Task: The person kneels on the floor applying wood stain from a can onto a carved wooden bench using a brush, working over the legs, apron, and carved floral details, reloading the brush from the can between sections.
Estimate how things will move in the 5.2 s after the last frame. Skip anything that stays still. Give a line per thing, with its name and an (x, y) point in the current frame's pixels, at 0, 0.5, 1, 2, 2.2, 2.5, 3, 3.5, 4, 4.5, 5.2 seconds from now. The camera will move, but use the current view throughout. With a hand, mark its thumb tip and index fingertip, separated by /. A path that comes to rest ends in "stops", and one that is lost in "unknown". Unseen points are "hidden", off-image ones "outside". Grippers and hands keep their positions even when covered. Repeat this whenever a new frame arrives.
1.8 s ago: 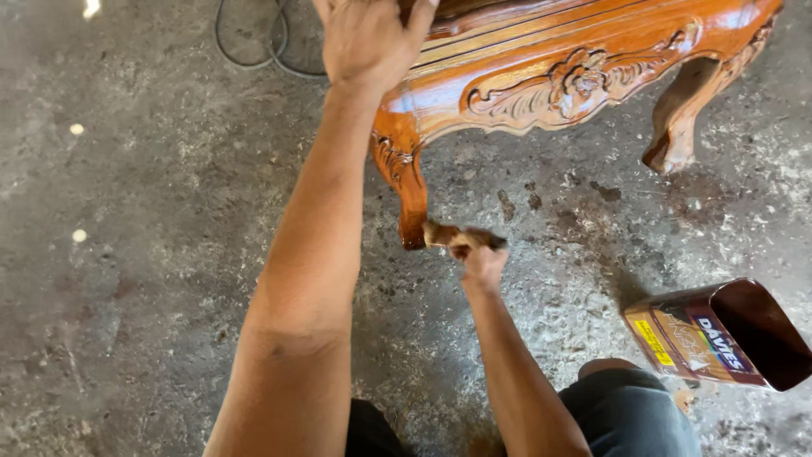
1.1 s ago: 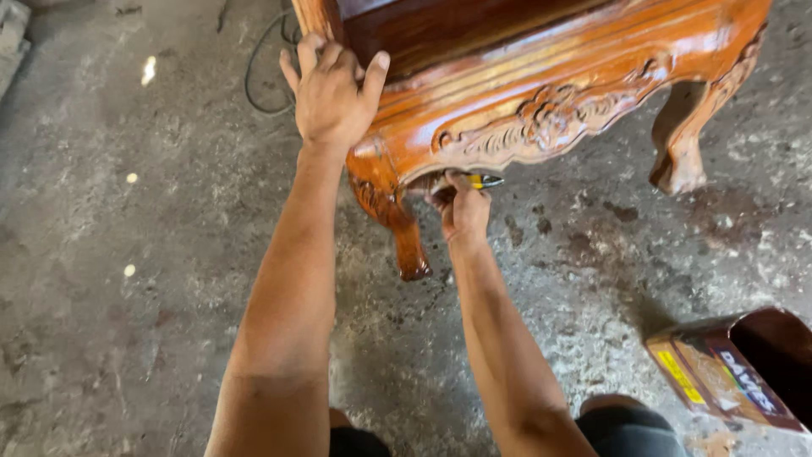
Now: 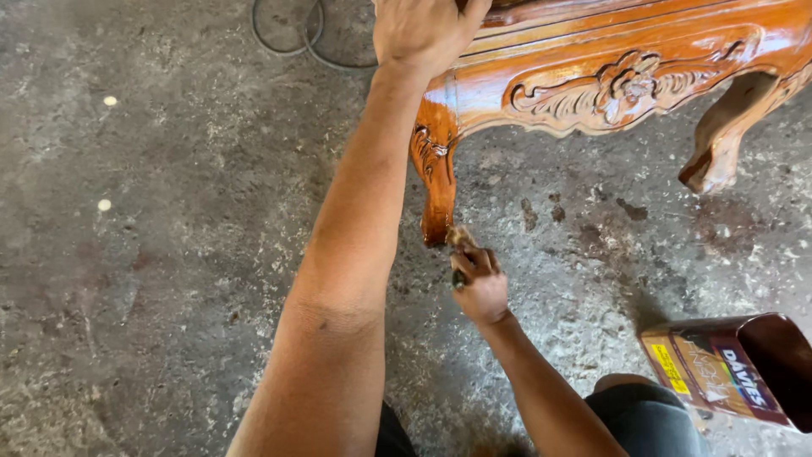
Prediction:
paintbrush with yellow and black handle: (462, 254) (449, 252) (451, 219) (434, 148) (478, 154) (448, 159) (491, 136) (492, 110) (448, 184) (425, 201) (438, 209)
right hand: (447, 268)/(442, 260) (443, 255)/(438, 247) (450, 224)/(442, 209) (428, 175)/(414, 156) (486, 164)/(484, 156) (477, 156)/(466, 155) (505, 135)/(500, 129) (471, 137)/(466, 142) (446, 205)/(443, 195) (422, 198)/(420, 189) (434, 225)/(424, 206)

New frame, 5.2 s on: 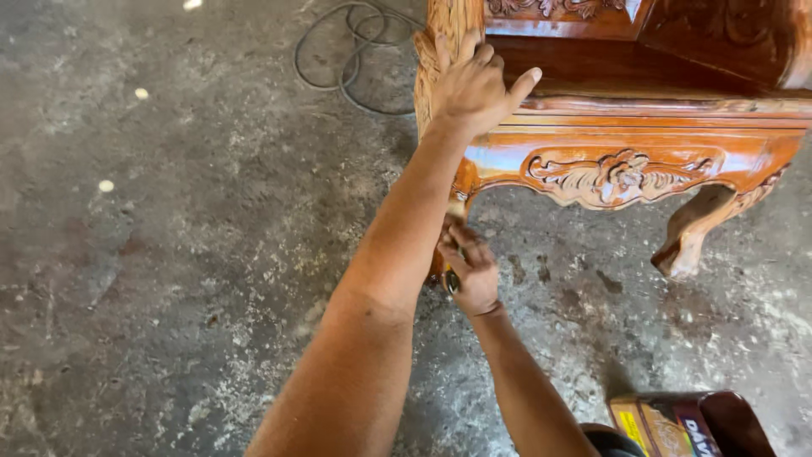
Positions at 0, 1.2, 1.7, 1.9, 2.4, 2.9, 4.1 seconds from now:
paintbrush with yellow and black handle: (453, 248) hidden (507, 286) (692, 352) (755, 449) outside (600, 196)
right hand: (446, 262)/(442, 243) (363, 270)/(358, 257) (505, 293)/(501, 288) (676, 351)/(683, 347) (729, 426)/(735, 432) outside (593, 213)/(602, 198)

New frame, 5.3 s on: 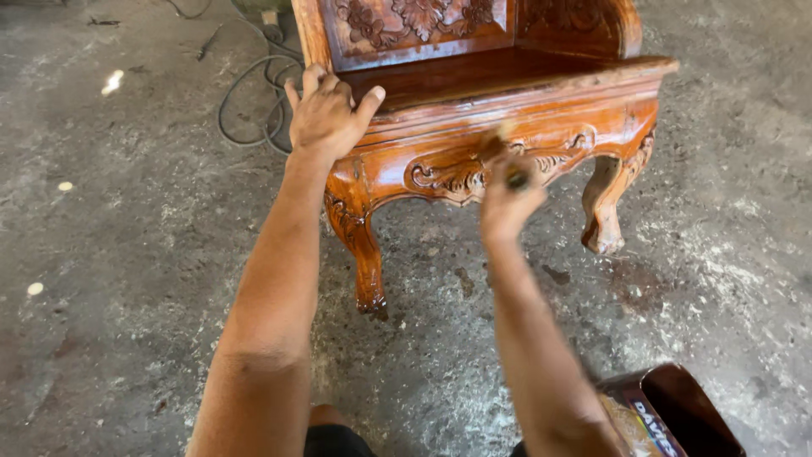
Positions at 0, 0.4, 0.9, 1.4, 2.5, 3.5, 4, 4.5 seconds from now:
paintbrush with yellow and black handle: (506, 156) (476, 169) (474, 178) (517, 158) (436, 225) (581, 189) (538, 209) (569, 190)
right hand: (497, 160)/(497, 155) (484, 161)/(483, 164) (494, 194)/(470, 186) (520, 181)/(500, 165) (455, 226)/(450, 220) (563, 191)/(561, 183) (569, 200)/(568, 203) (591, 180)/(591, 181)

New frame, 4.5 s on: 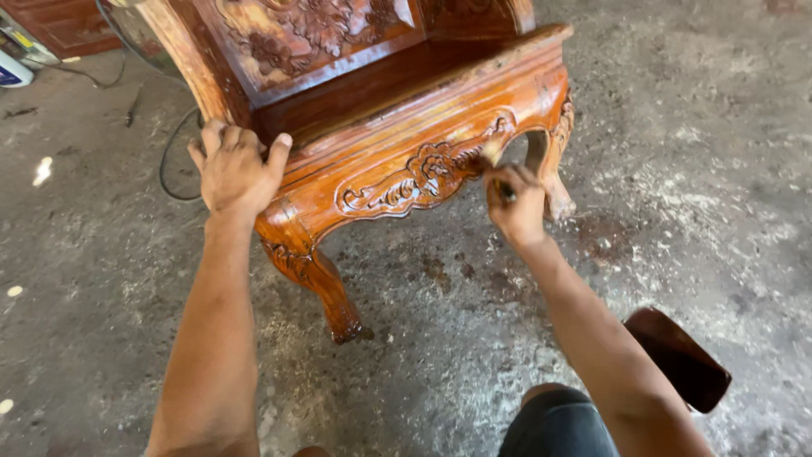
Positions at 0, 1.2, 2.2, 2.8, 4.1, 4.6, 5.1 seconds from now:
paintbrush with yellow and black handle: (499, 173) (560, 120) (530, 125) (513, 163) (398, 184) (609, 154) (677, 335)
left hand: (287, 141)/(257, 150) (289, 143)/(257, 149) (290, 141)/(257, 142) (292, 138)/(256, 140) (291, 136)/(261, 144) (291, 141)/(254, 142) (268, 157)/(246, 166)
right hand: (516, 159)/(515, 160) (549, 123)/(546, 120) (519, 132)/(509, 133) (509, 173)/(507, 169) (402, 202)/(393, 200) (604, 152)/(613, 150) (669, 338)/(664, 331)

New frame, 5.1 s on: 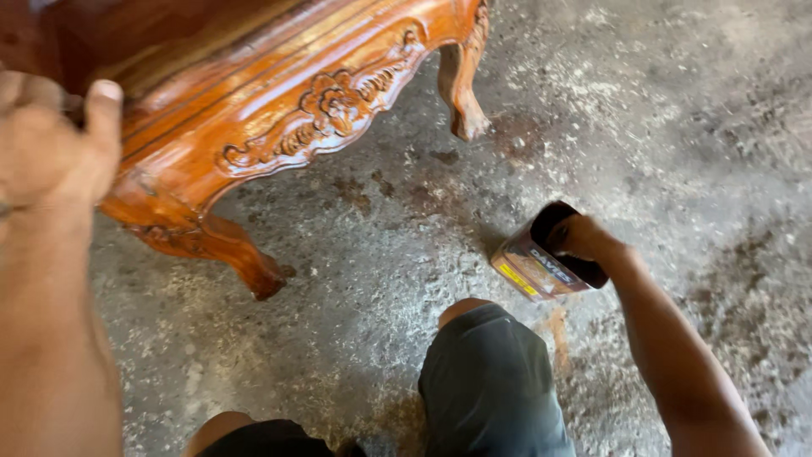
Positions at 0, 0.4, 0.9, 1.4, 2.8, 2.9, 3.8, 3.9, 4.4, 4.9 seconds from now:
paintbrush with yellow and black handle: (565, 239) (594, 249) (657, 261) (494, 61) (438, 104) (443, 119) (491, 126) (487, 105) (495, 112) (490, 129)
left hand: (100, 105)/(72, 118) (113, 88)/(70, 125) (109, 66)/(81, 112) (109, 76)/(76, 95) (130, 57)/(96, 84) (127, 57)/(94, 83) (100, 60)/(69, 91) (95, 62)/(66, 90) (93, 63)/(64, 84) (105, 65)/(65, 84)
right hand: (559, 243)/(555, 236) (592, 248)/(594, 245) (684, 269)/(679, 260) (509, 63)/(514, 58) (420, 139)/(425, 122) (427, 145)/(433, 131) (490, 116)/(489, 112) (486, 104)/(485, 101) (502, 91)/(501, 89) (495, 114)/(499, 117)

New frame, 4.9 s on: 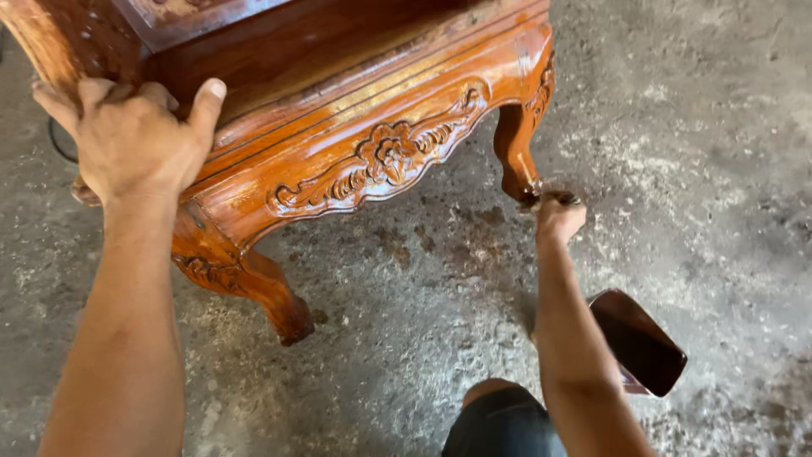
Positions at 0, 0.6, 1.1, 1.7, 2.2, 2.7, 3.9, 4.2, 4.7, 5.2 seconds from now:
paintbrush with yellow and black handle: (548, 198) (560, 178) (546, 191) (553, 209) (559, 194) (560, 151) (558, 121) (577, 67) (486, 59) (568, 106)
left hand: (194, 110)/(154, 123) (193, 110)/(159, 126) (200, 111)/(164, 130) (203, 114)/(168, 128) (192, 103)/(159, 122) (190, 110)/(160, 129) (215, 104)/(174, 126) (220, 99)/(174, 130) (222, 93)/(180, 123) (234, 91)/(181, 117)
right hand: (556, 183)/(559, 186) (560, 172)/(559, 166) (546, 176)/(551, 172) (551, 193)/(556, 190) (560, 190)/(556, 188) (563, 154)/(563, 149) (559, 127)/(564, 123) (569, 76)/(571, 71) (493, 64)/(481, 60) (556, 103)/(557, 106)

